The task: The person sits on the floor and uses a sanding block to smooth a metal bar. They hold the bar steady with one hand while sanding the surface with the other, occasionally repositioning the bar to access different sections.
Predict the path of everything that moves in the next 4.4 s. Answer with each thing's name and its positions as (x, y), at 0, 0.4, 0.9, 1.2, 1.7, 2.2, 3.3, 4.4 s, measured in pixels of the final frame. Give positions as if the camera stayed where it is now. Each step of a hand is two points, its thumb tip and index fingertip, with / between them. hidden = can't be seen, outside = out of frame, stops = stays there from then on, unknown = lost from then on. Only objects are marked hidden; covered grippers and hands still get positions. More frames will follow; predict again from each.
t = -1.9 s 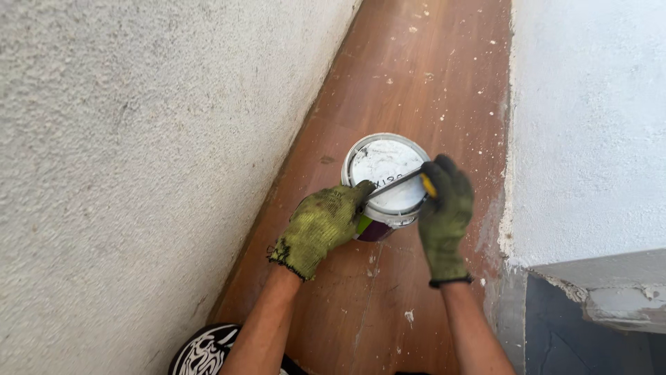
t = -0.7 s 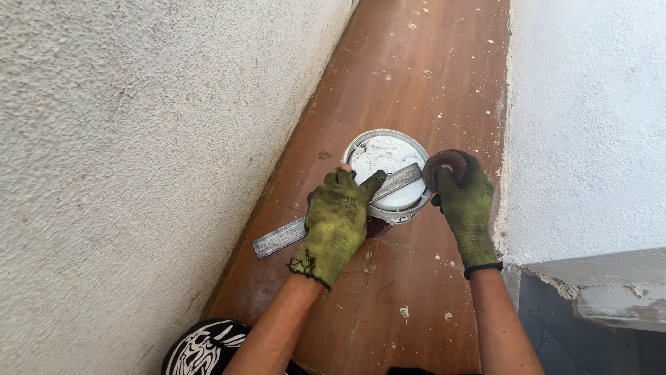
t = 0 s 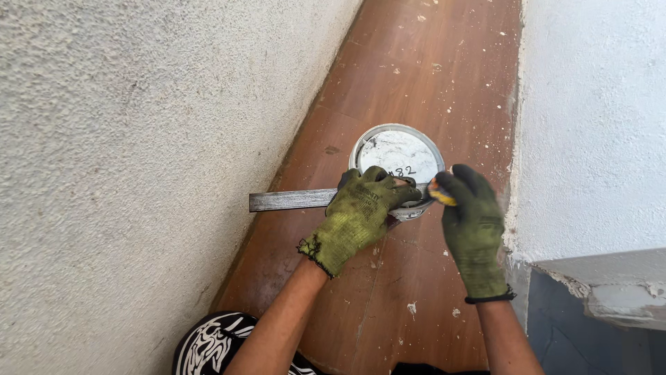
round yellow and orange sanding disc: (444, 192) (439, 192) (450, 180) (450, 182) (449, 177) (449, 181) (444, 165) (447, 170)
left hand: (396, 220)/(417, 195) (409, 205)/(412, 189) (410, 213)/(416, 181) (407, 219)/(422, 180) (406, 207)/(418, 177) (407, 217)/(415, 178) stops
right hand: (452, 197)/(443, 174) (425, 194)/(451, 178) (444, 168)/(454, 161) (443, 167)/(457, 159) (445, 162)/(456, 156) (449, 163)/(461, 157) (438, 148)/(456, 146) (452, 152)/(458, 152)

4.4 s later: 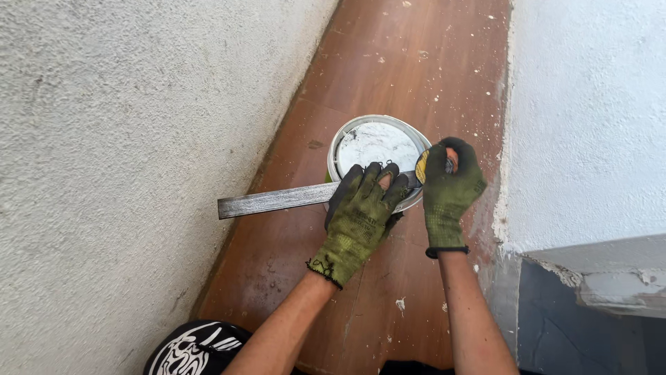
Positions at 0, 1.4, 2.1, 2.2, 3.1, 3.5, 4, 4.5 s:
right hand: (440, 147)/(446, 146) (441, 143)/(444, 138) (435, 153)/(438, 148) (433, 147)/(435, 145) (430, 139)/(440, 142) (426, 141)/(433, 149) (431, 134)/(437, 149) (427, 128)/(431, 143)

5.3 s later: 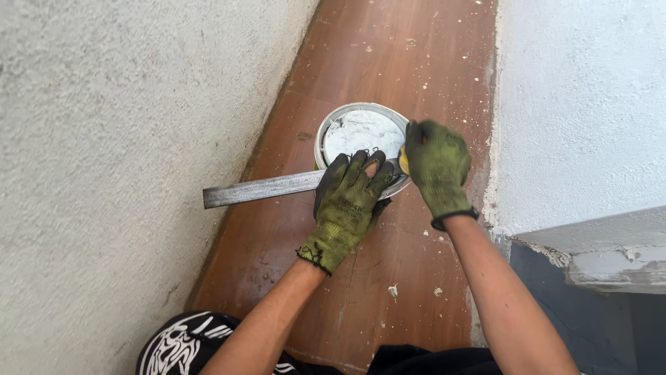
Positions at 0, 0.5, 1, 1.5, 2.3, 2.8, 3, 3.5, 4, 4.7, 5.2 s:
round yellow and orange sanding disc: (415, 155) (414, 158) (413, 147) (414, 158) (419, 147) (417, 165) (415, 145) (417, 159) (415, 148) (429, 152) (421, 149)
left hand: (384, 203)/(388, 165) (385, 204)/(392, 165) (390, 203)/(390, 167) (390, 203)/(386, 170) (392, 202)/(388, 172) (392, 201)/(387, 166) (394, 211)/(388, 169) (394, 200)/(390, 164) (399, 198)/(392, 163) (401, 193)/(393, 165) (405, 194)/(393, 160)
right hand: (413, 125)/(417, 138) (411, 125)/(416, 135) (411, 107)/(417, 127) (414, 124)/(418, 136) (417, 113)/(424, 131) (415, 132)/(420, 146) (415, 112)/(421, 128) (418, 130)/(426, 126) (408, 117)/(415, 121) (425, 119)/(434, 137) (417, 115)/(424, 132)

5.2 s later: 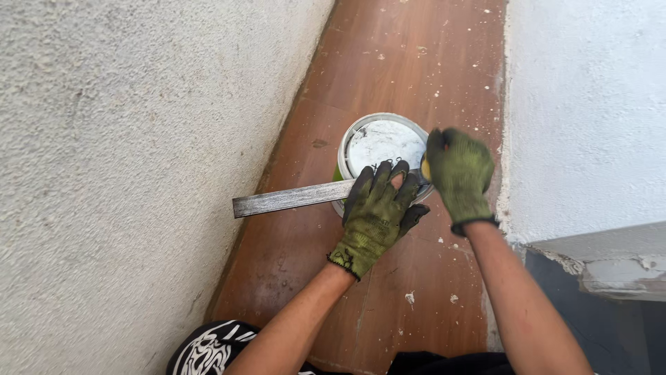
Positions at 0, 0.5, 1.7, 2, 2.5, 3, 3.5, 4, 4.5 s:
round yellow and orange sanding disc: (437, 164) (439, 164) (435, 162) (438, 150) (433, 154) (438, 159) (436, 153) (436, 159) (437, 165)
left hand: (423, 208)/(412, 175) (420, 206)/(412, 175) (393, 187)/(380, 166) (428, 217)/(407, 162) (406, 203)/(412, 162) (412, 213)/(416, 169) (408, 215)/(415, 170) (412, 213)/(414, 171) (414, 213)/(413, 163)
right hand: (435, 131)/(441, 147) (440, 130)/(443, 145) (435, 128)/(438, 141) (440, 119)/(443, 135) (435, 126)/(441, 133) (437, 126)/(441, 138) (435, 118)/(438, 136) (437, 122)/(442, 136) (436, 131)/(440, 142)

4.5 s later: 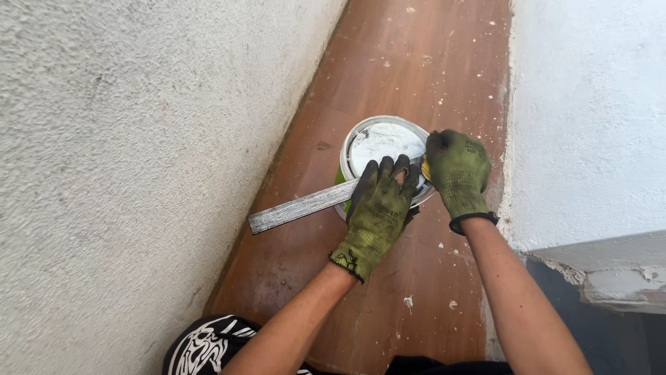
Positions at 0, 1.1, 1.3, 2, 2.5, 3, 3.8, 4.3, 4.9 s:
round yellow and orange sanding disc: (437, 165) (428, 150) (431, 156) (430, 151) (432, 144) (436, 148) (428, 150) (430, 139) (433, 148)
left hand: (414, 211)/(413, 161) (410, 209)/(410, 163) (411, 214)/(410, 166) (412, 213)/(413, 164) (414, 210)/(412, 164) (411, 216)/(409, 163) (410, 215)/(409, 161) (414, 211)/(410, 161) (400, 205)/(396, 162)
right hand: (435, 132)/(440, 143) (429, 116)/(430, 133) (435, 123)/(435, 140) (431, 119)/(436, 135) (437, 111)/(436, 132) (439, 117)/(440, 132) (429, 114)/(432, 132) (431, 108)/(435, 121) (433, 116)/(436, 128)

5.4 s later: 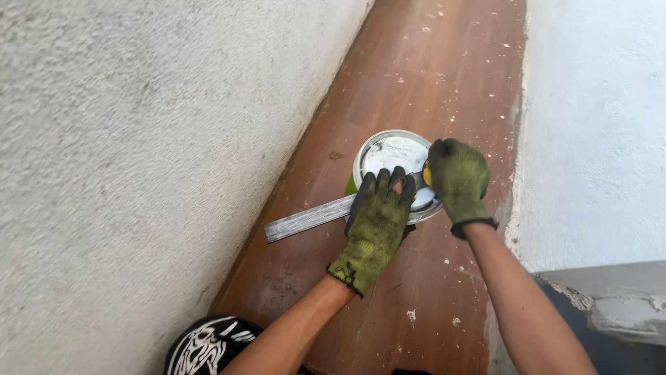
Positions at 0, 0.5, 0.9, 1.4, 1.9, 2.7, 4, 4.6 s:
left hand: (410, 229)/(408, 177) (413, 222)/(409, 174) (409, 225)/(411, 174) (410, 226)/(412, 175) (409, 225)/(411, 174) (411, 226)/(414, 174) (412, 234)/(421, 173) (353, 225)/(351, 195)
right hand: (438, 139)/(439, 149) (440, 129)/(444, 146) (443, 134)/(445, 153) (440, 126)/(438, 143) (439, 126)/(443, 141) (440, 135)/(448, 127) (440, 146)/(440, 142) (443, 146)/(444, 143)

